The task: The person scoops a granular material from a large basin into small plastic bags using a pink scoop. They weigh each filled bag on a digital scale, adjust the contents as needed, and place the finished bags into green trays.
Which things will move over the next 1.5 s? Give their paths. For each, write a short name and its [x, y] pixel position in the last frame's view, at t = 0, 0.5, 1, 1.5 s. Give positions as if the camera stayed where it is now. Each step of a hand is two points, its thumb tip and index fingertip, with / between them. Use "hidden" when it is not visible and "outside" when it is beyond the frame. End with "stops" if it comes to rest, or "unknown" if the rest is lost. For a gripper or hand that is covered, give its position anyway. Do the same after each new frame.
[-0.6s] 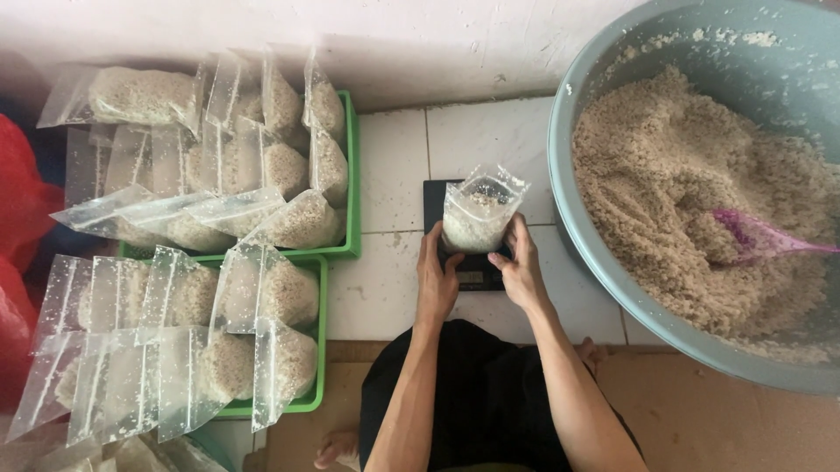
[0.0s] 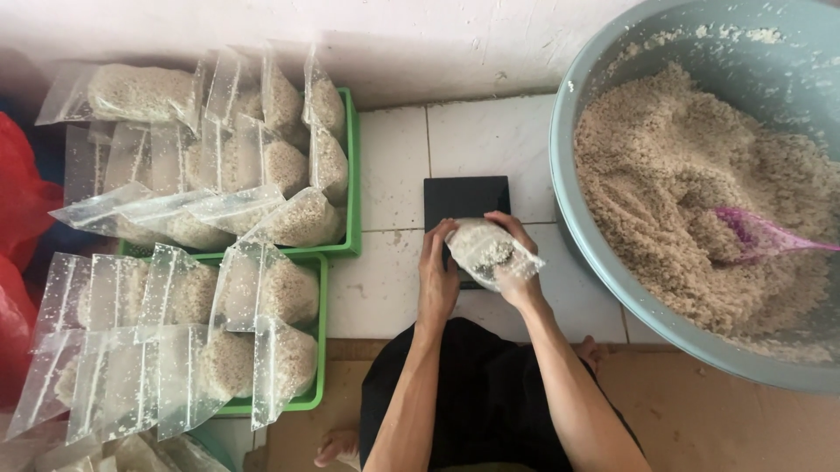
open plastic bag of granules: [488, 253] [490, 222] stops
left hand: [456, 254]/[457, 223] [470, 254]/[457, 219] [475, 252]/[450, 213] [446, 249]/[442, 220]
right hand: [476, 250]/[487, 216] [482, 259]/[498, 220] [483, 258]/[506, 210] [505, 261]/[519, 212]

